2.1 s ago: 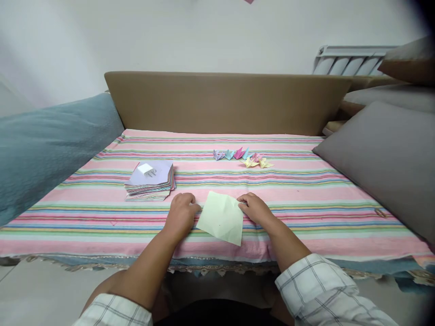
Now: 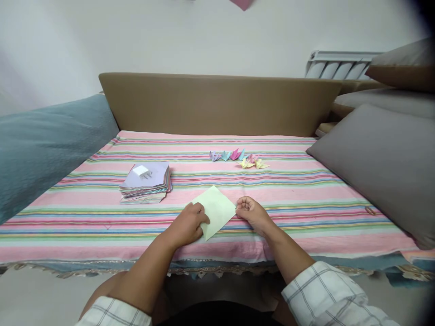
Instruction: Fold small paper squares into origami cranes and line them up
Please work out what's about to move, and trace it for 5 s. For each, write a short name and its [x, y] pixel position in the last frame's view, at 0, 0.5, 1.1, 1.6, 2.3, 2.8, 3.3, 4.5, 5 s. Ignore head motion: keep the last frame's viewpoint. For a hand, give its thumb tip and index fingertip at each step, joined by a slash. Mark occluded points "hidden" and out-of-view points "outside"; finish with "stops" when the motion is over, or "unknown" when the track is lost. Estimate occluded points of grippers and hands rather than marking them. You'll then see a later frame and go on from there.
left hand: [200, 228]/[211, 224] [230, 230]/[227, 219] [224, 215]/[225, 218] [223, 214]/[224, 214] [224, 215]/[227, 216] [225, 217]/[228, 218] [225, 244]/[227, 225] [220, 234]/[220, 230] [218, 234]/[215, 232]
right hand: [235, 211]/[238, 204] [232, 214]/[236, 208] [233, 213]/[234, 209] [229, 214]/[226, 210] [227, 214]/[225, 213] [230, 215]/[225, 212] [240, 221]/[234, 224] [242, 220]/[228, 213] [240, 218]/[228, 213]

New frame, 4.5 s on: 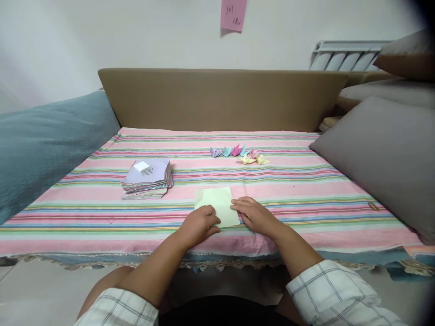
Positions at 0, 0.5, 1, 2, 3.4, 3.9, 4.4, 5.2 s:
left hand: [220, 228]/[221, 225] [219, 229]/[215, 226] [215, 229]/[217, 230] [203, 225]/[204, 224] [229, 241]/[226, 214] [227, 241]/[228, 217] [209, 235]/[207, 221] [224, 243]/[221, 219]
right hand: [242, 215]/[228, 208] [240, 213]/[228, 208] [242, 214]/[229, 205] [236, 219]/[231, 216] [232, 212]/[229, 210] [235, 217]/[230, 218] [230, 211]/[228, 212] [221, 202]/[214, 193]

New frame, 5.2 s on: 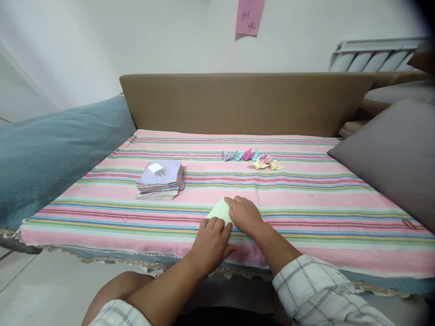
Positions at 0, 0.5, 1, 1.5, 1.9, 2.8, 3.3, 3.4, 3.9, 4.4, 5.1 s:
pale green paper square: [222, 212] [221, 212] [220, 214] [221, 216] [226, 213] [229, 214] [230, 212] [230, 210] [233, 220] [233, 219] [239, 224]
left hand: [235, 250]/[233, 225] [234, 252]/[233, 224] [232, 254]/[232, 226] [215, 256]/[215, 237] [216, 250]/[214, 237] [214, 225]/[211, 212] [211, 221]/[210, 219] [209, 218]/[211, 218] [211, 214]/[211, 214] [240, 258]/[230, 237] [227, 236]/[226, 239]
right hand: [232, 207]/[225, 197] [230, 207]/[224, 196] [225, 213]/[220, 202] [225, 215]/[221, 201] [221, 251]/[216, 225] [250, 222]/[248, 212] [255, 223]/[253, 223] [258, 223]/[253, 223] [260, 225]/[251, 226] [255, 221]/[251, 215] [261, 225]/[250, 215]

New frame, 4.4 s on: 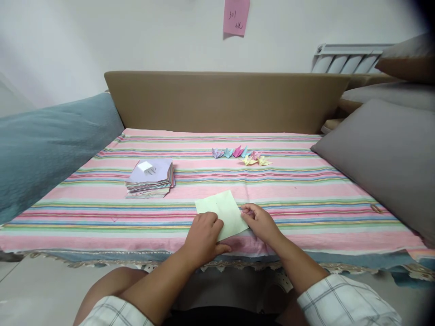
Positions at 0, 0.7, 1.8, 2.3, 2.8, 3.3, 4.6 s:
left hand: [229, 249]/[220, 231] [216, 229]/[216, 233] [196, 225]/[201, 224] [200, 224]/[201, 225] [198, 224]/[196, 225] [201, 219]/[193, 225] [196, 219]/[187, 212]
right hand: [243, 214]/[240, 209] [249, 217]/[238, 209] [245, 223]/[236, 223] [245, 224]/[236, 224] [243, 217]/[240, 217] [243, 209]/[247, 215] [216, 244]/[210, 223]

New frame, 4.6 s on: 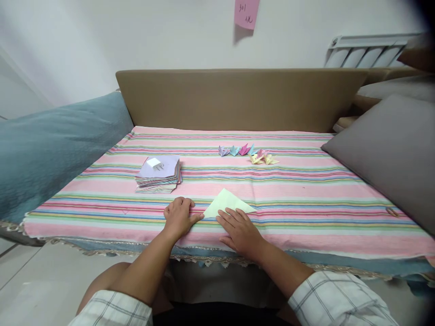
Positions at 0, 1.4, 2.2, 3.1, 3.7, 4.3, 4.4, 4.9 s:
left hand: [202, 214]/[193, 207] [214, 236]/[220, 231] [216, 238]/[224, 237] [219, 240]/[227, 223] [230, 242]/[226, 221] [231, 241]/[229, 215] [231, 241]/[229, 215] [225, 242]/[229, 222]
right hand: [221, 239]/[216, 218] [220, 236]/[216, 218] [237, 237]/[236, 213] [242, 231]/[242, 212] [226, 246]/[223, 218] [241, 232]/[244, 212] [239, 230]/[242, 211] [228, 238]/[227, 216]

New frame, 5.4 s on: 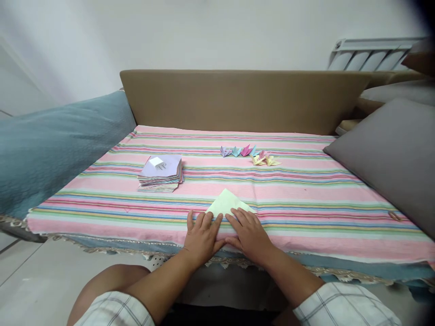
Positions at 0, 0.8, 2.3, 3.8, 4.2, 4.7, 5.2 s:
pale green paper square: [227, 204] [226, 205] [226, 205] [227, 204] [230, 206] [234, 219] [236, 203]
left hand: [225, 239]/[223, 216] [208, 236]/[209, 220] [209, 233]/[208, 219] [216, 215]/[213, 203] [218, 215]/[215, 201] [214, 221]/[218, 225] [207, 211]/[217, 208]
right hand: [227, 238]/[226, 216] [227, 239]/[226, 216] [224, 239]/[223, 217] [247, 211]/[247, 201] [253, 215]/[249, 214] [253, 209]/[249, 211] [250, 205]/[246, 199]

